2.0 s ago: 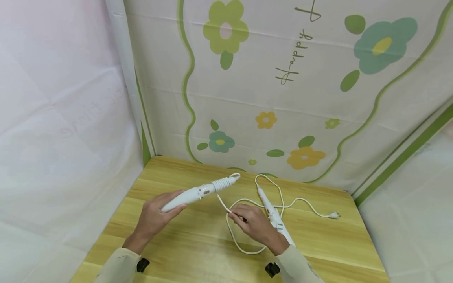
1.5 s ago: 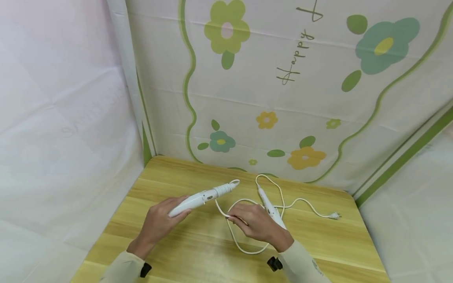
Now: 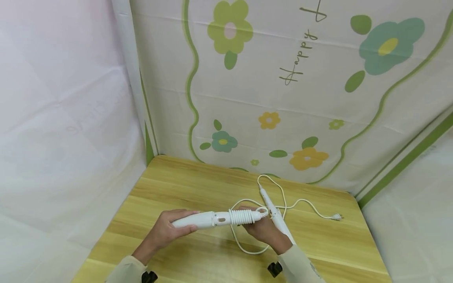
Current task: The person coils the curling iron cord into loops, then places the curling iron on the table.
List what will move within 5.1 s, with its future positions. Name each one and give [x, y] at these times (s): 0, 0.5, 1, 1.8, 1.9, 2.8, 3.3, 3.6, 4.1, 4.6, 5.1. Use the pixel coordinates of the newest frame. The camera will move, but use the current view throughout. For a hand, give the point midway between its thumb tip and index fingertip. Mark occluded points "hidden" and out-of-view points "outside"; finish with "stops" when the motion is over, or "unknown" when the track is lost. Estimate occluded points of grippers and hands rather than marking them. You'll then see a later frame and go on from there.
white curling iron with cord: [217, 219] [218, 207] [211, 200] [218, 240] [217, 240] [212, 216] [199, 215] [195, 217] [192, 220] stops
left hand: [196, 222] [197, 215] [193, 210] [198, 239] [198, 239] [193, 219] [183, 213] [180, 213] [181, 211] [181, 211] [182, 207]
right hand: [237, 223] [231, 222] [235, 223] [229, 226] [227, 224] [222, 224] [205, 229] [199, 233] [194, 236] [199, 245] [211, 254]

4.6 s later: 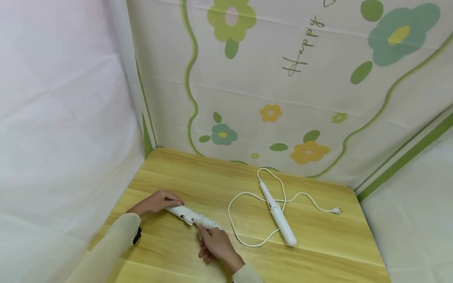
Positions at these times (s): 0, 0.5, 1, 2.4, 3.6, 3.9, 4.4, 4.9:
white curling iron with cord: [191, 217] [195, 218] [205, 220] stops
white curling iron with cord: [277, 212] [277, 212] [277, 212] [277, 212] [282, 209] [281, 210] [284, 211] [291, 205]
left hand: [180, 206] [181, 201] [192, 188] [235, 184] [251, 186] [252, 187] [246, 195] [239, 189]
right hand: [198, 240] [210, 249] [236, 233] [284, 217] [291, 223] [293, 223] [299, 224] [308, 216]

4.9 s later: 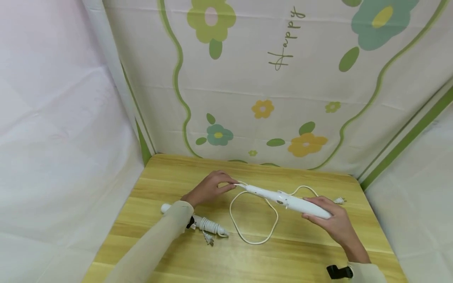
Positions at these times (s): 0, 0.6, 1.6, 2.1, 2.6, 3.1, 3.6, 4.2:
white curling iron with cord: [287, 200] [297, 182] [286, 209] [290, 191] [293, 196] [289, 211] [295, 200] [291, 198]
left hand: [237, 188] [250, 183] [252, 194] [252, 191] [252, 194] [254, 185] [254, 192] [250, 198]
right hand: [307, 210] [318, 195] [307, 214] [312, 201] [313, 205] [309, 217] [316, 209] [311, 207]

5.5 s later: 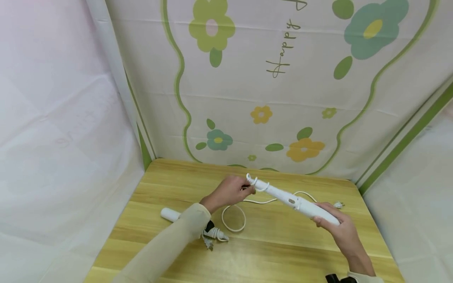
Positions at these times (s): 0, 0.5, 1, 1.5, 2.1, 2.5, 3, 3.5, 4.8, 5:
white curling iron with cord: [296, 202] [291, 200] [291, 200] [287, 215] [293, 205] [290, 196] [286, 201] [278, 215] [284, 197] [283, 201]
left hand: [255, 192] [256, 201] [254, 193] [255, 188] [255, 195] [255, 203] [254, 195] [247, 184] [252, 204] [252, 200]
right hand: [316, 213] [311, 210] [311, 209] [308, 220] [315, 214] [313, 206] [305, 210] [299, 220] [305, 207] [302, 209]

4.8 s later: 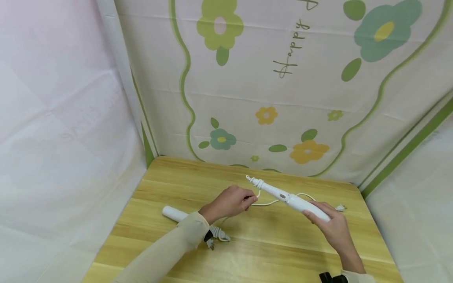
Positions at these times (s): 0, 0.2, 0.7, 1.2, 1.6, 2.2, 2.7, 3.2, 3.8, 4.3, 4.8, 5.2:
white curling iron with cord: [288, 199] [286, 203] [281, 214] [287, 216] [289, 206] [287, 196] [288, 197] [281, 216] [288, 211] [290, 201] [287, 195] [279, 202]
left hand: [255, 205] [255, 201] [251, 189] [252, 197] [252, 198] [256, 200] [255, 189] [252, 185] [253, 190] [258, 201] [256, 202] [251, 192]
right hand: [309, 209] [306, 211] [301, 221] [309, 222] [311, 214] [308, 207] [306, 208] [303, 223] [311, 221] [314, 214] [308, 208] [298, 212]

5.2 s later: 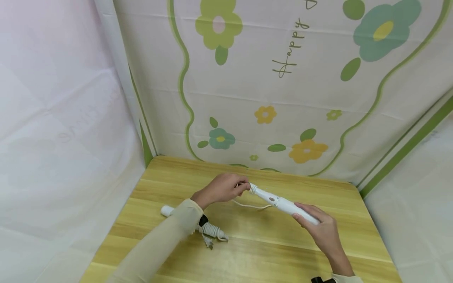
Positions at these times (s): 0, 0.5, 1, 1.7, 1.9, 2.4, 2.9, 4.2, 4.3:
white curling iron with cord: [278, 202] [279, 217] [287, 208] [284, 198] [284, 197] [283, 191] [272, 216] [283, 198] [283, 197]
left hand: [250, 192] [250, 194] [251, 199] [254, 205] [255, 203] [253, 195] [249, 190] [257, 203] [256, 203]
right hand: [297, 212] [302, 224] [309, 216] [307, 210] [305, 209] [301, 204] [295, 221] [306, 209] [305, 209]

